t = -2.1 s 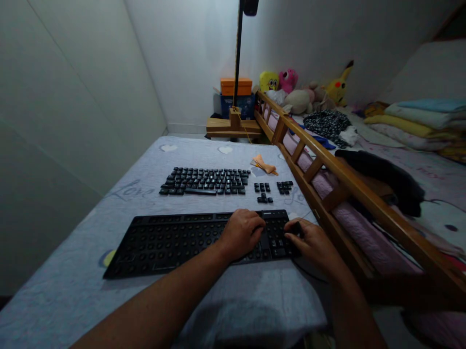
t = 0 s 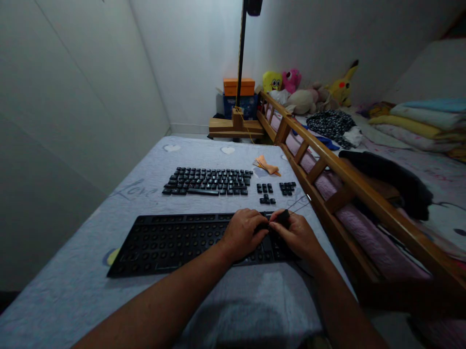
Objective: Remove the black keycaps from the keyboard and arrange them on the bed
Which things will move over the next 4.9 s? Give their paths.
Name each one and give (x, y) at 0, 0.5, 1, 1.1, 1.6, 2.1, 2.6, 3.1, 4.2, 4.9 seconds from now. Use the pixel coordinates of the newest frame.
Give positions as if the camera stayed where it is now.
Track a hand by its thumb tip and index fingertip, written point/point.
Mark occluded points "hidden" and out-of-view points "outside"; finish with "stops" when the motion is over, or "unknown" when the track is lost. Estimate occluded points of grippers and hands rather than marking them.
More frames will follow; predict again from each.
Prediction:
wire keycap puller with black handle: (282, 217) (287, 223) (292, 222) (293, 223) (281, 227) (281, 226) (305, 190) (301, 194) stops
black keycap: (267, 226) (269, 226) (268, 224) (267, 224) (266, 222) (266, 225) (294, 190) (292, 194) stops
right hand: (271, 223)/(270, 223) (273, 223)/(272, 226) (282, 218)/(279, 225) (286, 220)/(279, 224) (270, 224)/(270, 226) (271, 224)/(271, 226) (296, 189)/(296, 192) (295, 194)/(295, 194) stops

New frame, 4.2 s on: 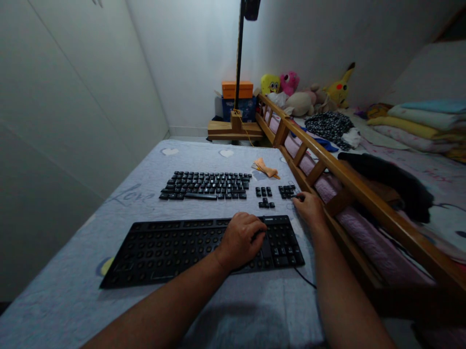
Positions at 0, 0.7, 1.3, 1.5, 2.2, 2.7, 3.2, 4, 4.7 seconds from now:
wire keycap puller with black handle: (301, 198) (300, 196) (301, 196) (301, 197) (300, 197) (299, 197) (300, 197) (318, 203) (313, 223)
left hand: (263, 233)/(267, 233) (263, 233)/(267, 233) (264, 233)/(267, 233) (264, 233)/(267, 233) (263, 234)/(267, 234) (263, 234)/(267, 234) (263, 234)/(267, 235) (264, 241)/(267, 238) (267, 243)/(267, 241)
right hand: (294, 199)/(295, 197) (296, 197)/(295, 196) (295, 195)/(295, 194) (295, 197)/(294, 196) (295, 198)/(295, 198) (294, 199)/(294, 198) (294, 198)/(294, 197) (318, 191)/(305, 197) (309, 213)/(298, 213)

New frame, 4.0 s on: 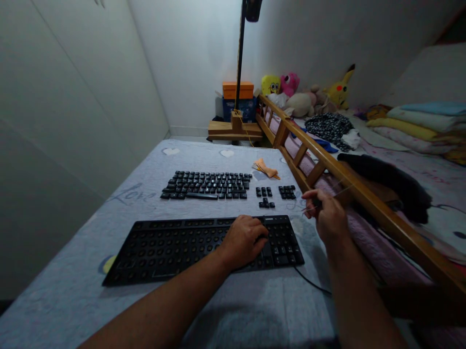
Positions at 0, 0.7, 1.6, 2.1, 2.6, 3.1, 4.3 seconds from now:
wire keycap puller with black handle: (317, 203) (312, 223) (308, 229) (297, 248) (296, 257) (297, 252) (293, 252)
right hand: (317, 191)/(305, 197) (309, 213)/(298, 213) (297, 223)/(293, 222) (285, 247)/(282, 247) (285, 253)/(281, 254) (289, 250)/(284, 253) (283, 249)/(279, 253)

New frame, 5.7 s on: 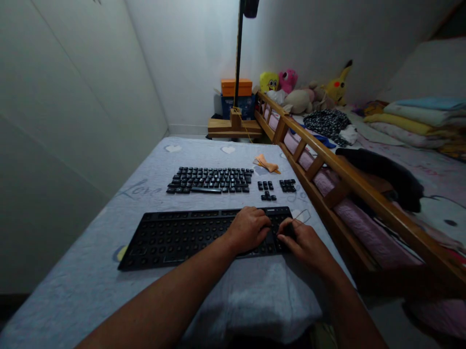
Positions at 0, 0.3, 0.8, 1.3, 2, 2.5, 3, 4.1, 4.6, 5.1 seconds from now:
wire keycap puller with black handle: (288, 229) (289, 224) (289, 219) (287, 219) (291, 217) (285, 214) (301, 196) (295, 195) stops
black keycap: hidden hidden (278, 233) (274, 227) (274, 224) (272, 219) (286, 197) stops
left hand: (268, 229)/(269, 229) (269, 229)/(269, 229) (269, 229)/(270, 229) (273, 231)/(272, 226) (273, 229)/(271, 225) (272, 224)/(270, 220) (268, 219)/(270, 210) (266, 220)/(270, 220) stops
right hand: (280, 234)/(279, 234) (279, 232)/(280, 234) (280, 228)/(280, 227) (278, 223)/(277, 222) (284, 219)/(280, 220) (276, 216)/(274, 217) (286, 197)/(287, 199) stops

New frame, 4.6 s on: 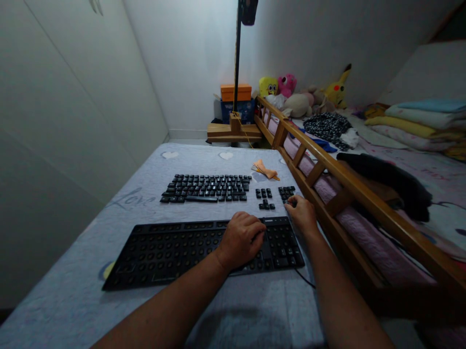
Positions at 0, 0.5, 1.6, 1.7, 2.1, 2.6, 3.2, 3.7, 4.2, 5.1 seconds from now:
wire keycap puller with black handle: (293, 203) (293, 203) (309, 225) (316, 227) (313, 247) (308, 252) (305, 255) (307, 254) (302, 251) (305, 248)
right hand: (286, 204)/(286, 203) (286, 204)/(287, 204) (313, 212)/(304, 219) (309, 221)/(305, 226) (301, 239)/(304, 243) (296, 242)/(300, 248) (293, 245)/(299, 252) (293, 243)/(299, 252) (291, 242)/(296, 250) (294, 240)/(298, 244)

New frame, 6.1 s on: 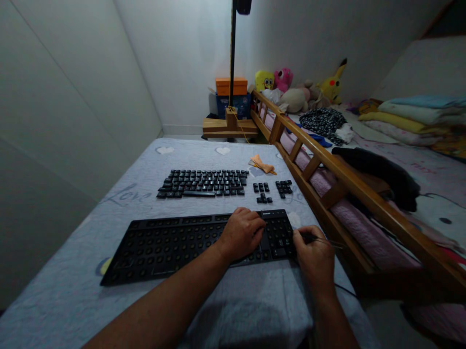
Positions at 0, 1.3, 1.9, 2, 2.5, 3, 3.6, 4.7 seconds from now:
wire keycap puller with black handle: (308, 237) (311, 233) (307, 234) (308, 233) (307, 235) (307, 235) (311, 229) (317, 226)
long black keycap: hidden (292, 235) (292, 235) (292, 235) (292, 235) (292, 235) (292, 235) (292, 225)
right hand: (295, 230)/(297, 235) (298, 228)/(298, 233) (295, 229)/(296, 233) (295, 228)/(297, 233) (295, 229)/(296, 233) (295, 229)/(296, 233) (297, 226)/(298, 230) (301, 219)/(302, 225)

